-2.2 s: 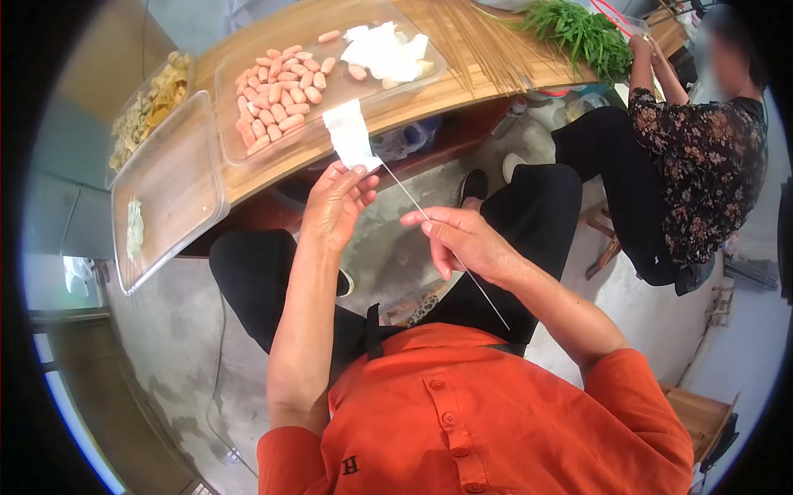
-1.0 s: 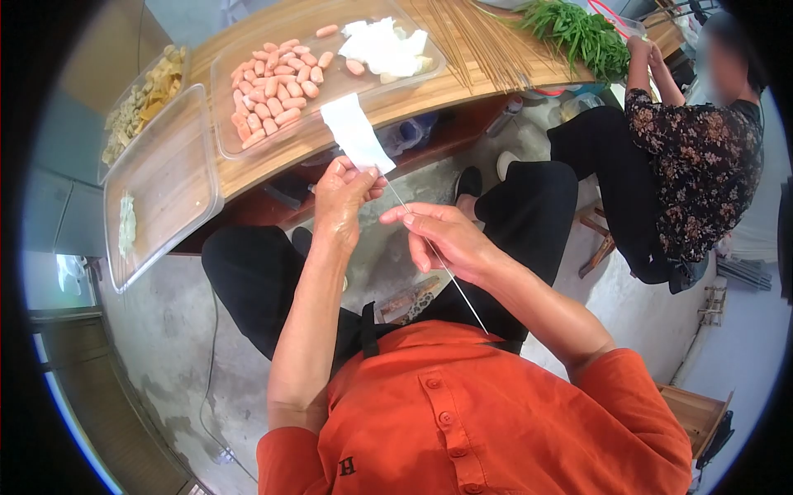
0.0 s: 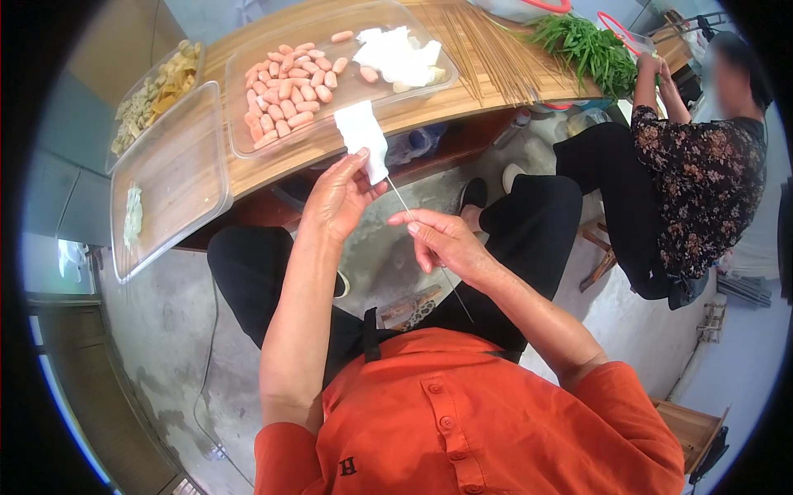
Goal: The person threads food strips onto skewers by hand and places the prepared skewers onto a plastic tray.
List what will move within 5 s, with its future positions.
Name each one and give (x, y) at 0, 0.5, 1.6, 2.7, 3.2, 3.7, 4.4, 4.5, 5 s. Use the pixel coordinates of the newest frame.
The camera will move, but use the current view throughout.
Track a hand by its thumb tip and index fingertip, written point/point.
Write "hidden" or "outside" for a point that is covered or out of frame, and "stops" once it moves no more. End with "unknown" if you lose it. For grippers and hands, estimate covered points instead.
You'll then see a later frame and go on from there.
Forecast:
right hand: (411, 226)/(391, 225) (412, 227)/(393, 224) (405, 213)/(384, 214) (404, 210)/(384, 218) (413, 203)/(386, 209) (418, 198)/(387, 200) (408, 204)/(383, 212) stops

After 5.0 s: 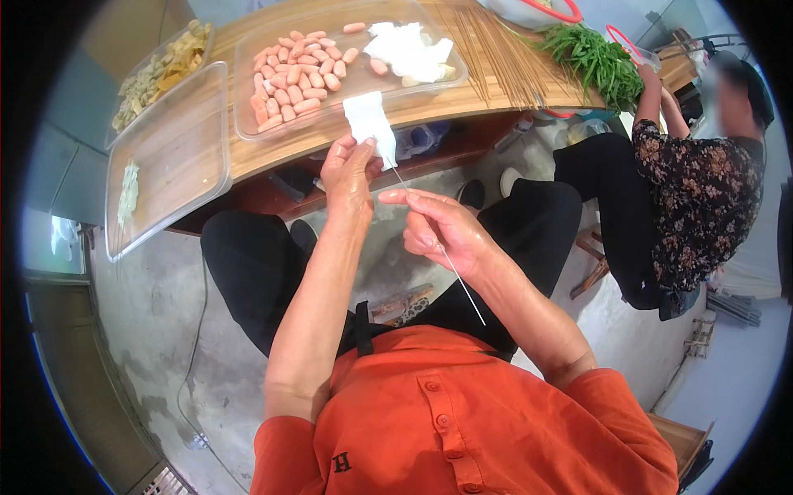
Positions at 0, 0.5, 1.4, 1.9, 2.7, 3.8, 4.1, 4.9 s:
white food strip: (370, 126) (373, 124) (375, 127) (375, 127) (379, 129) (379, 129) (379, 132) (386, 140)
thin metal skewer: (434, 236) (432, 224) (414, 207) (412, 206) (421, 214) stops
left hand: (371, 139)/(365, 136) (375, 139)/(368, 134) (362, 116)/(364, 113) (364, 118)/(365, 116) (368, 117)/(365, 116) (366, 111)/(367, 114) (361, 111)/(363, 114) (375, 118)/(376, 116)
right hand: (413, 194)/(385, 200) (409, 179)/(381, 184) (402, 190)/(383, 188) (401, 189)/(383, 184) (405, 185)/(385, 188) (403, 184)/(386, 187) (407, 191)/(389, 189) (408, 190)/(389, 187)

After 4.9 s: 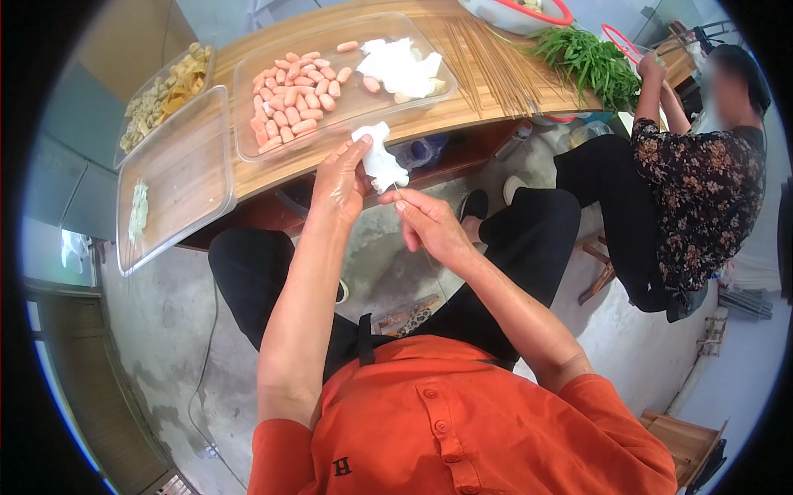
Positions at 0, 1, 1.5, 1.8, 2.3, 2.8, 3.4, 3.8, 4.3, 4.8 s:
white food strip: (379, 157) (379, 160) (380, 160) (376, 166) (374, 167) (375, 169) (375, 175) (358, 155) (362, 135) (353, 130)
thin metal skewer: (414, 224) (416, 241) (413, 236) (413, 234) (412, 228) (412, 230) (403, 234) (390, 213) (388, 205) (383, 199)
left hand: (366, 137)/(368, 134) (359, 139)/(361, 134) (356, 135)/(358, 135) (354, 136)/(356, 137) (350, 137)/(354, 137) (350, 134)/(355, 133) (352, 147)/(356, 142) (335, 126)/(340, 122) (348, 162)/(355, 156) (365, 166)/(363, 159)
right hand: (400, 205)/(383, 203) (398, 210)/(378, 209) (396, 209)/(378, 210) (398, 215)/(380, 212) (401, 217)/(384, 213) (402, 220)/(388, 213) (397, 227)/(385, 223) (393, 219)/(382, 212) (389, 219)/(382, 215) (383, 208)/(374, 205)

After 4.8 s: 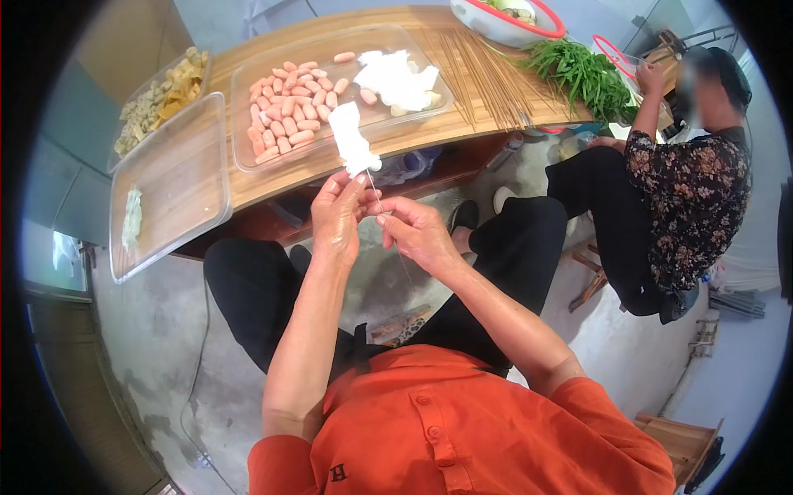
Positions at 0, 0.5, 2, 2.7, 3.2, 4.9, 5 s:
white food strip: (353, 141) (350, 136) (355, 147) (321, 138) (291, 154) (281, 159) (280, 160)
thin metal skewer: (382, 210) (374, 195) (368, 192) (340, 180) (312, 185) (307, 190) (307, 191)
left hand: (364, 177)/(361, 170) (355, 171)/(355, 170) (362, 200)/(360, 195) (305, 171)/(300, 151) (279, 138)/(276, 121) (253, 125)/(256, 113) (253, 123)/(255, 111)
right hand: (382, 220)/(373, 216) (374, 208)/(366, 208) (379, 227)/(369, 231) (365, 239)/(355, 237) (352, 254)/(342, 246) stops

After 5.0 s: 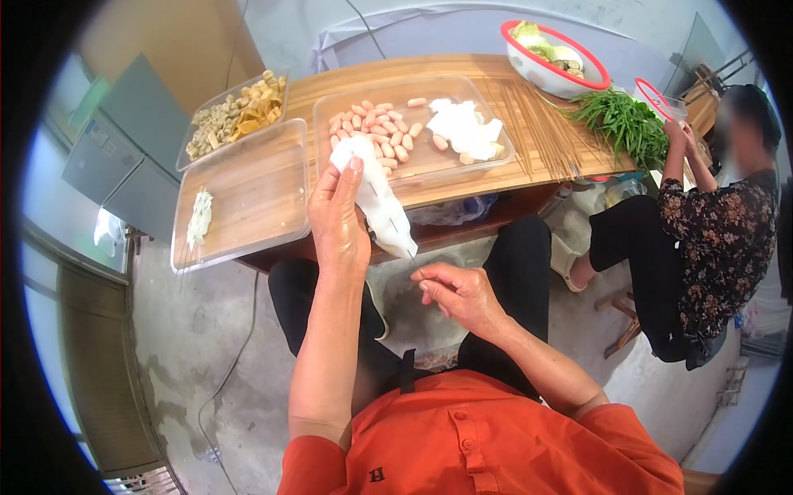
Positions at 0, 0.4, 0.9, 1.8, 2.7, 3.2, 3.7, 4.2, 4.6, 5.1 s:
white food strip: (375, 196) (378, 195) (380, 197) (384, 187) (405, 153) (313, 150) (183, 216) (190, 220) (198, 219) (198, 219)
thin metal skewer: (392, 224) (393, 225) (395, 227) (401, 219) (410, 198) (327, 207) (177, 253) (181, 247) (194, 236) (194, 236)
left hand: (357, 162)/(355, 150) (362, 165)/(360, 151) (367, 170)/(365, 156) (398, 194)/(386, 171) (412, 275)/(410, 268) (339, 277)/(337, 270) (178, 305)/(179, 300) (167, 277)/(169, 281) (169, 280)/(166, 268) (328, 161)/(326, 146)
right hand: (426, 286)/(417, 278) (427, 286)/(417, 280) (426, 287)/(418, 280) (430, 278)/(421, 273) (413, 242)/(405, 237) (350, 251)/(341, 237) (403, 260)/(393, 254) (420, 260)/(410, 255) (427, 262)/(417, 257) (535, 206)/(529, 202)

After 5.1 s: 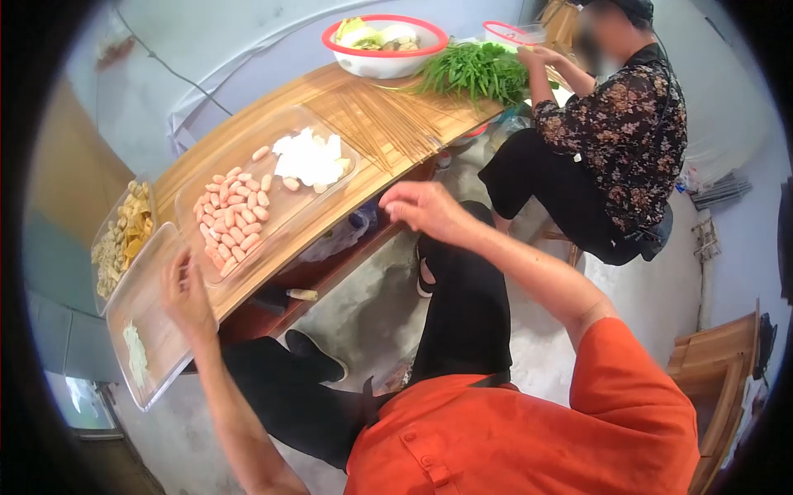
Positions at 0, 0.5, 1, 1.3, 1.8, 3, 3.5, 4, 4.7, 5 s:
thin metal skewer: hidden hidden (412, 125) (416, 128) (416, 132) (355, 239) (327, 283) (340, 261) (375, 213) (372, 215)
left hand: (192, 264)/(185, 251) (254, 223)/(246, 211) (253, 222)/(245, 212) (255, 223)/(246, 211) (255, 223)/(246, 212) (270, 216)/(272, 206) (273, 253)/(286, 249) (311, 250)/(307, 237) (280, 170)/(281, 164) (296, 154)/(289, 147)
right hand: (392, 208)/(385, 206) (453, 151)/(455, 150) (440, 148)/(444, 154) (443, 146)/(448, 151) (442, 151)/(445, 154) (404, 284)/(408, 285) (368, 306)/(361, 306) (358, 256)/(351, 259) (378, 237)/(368, 241) (376, 238)/(366, 243)

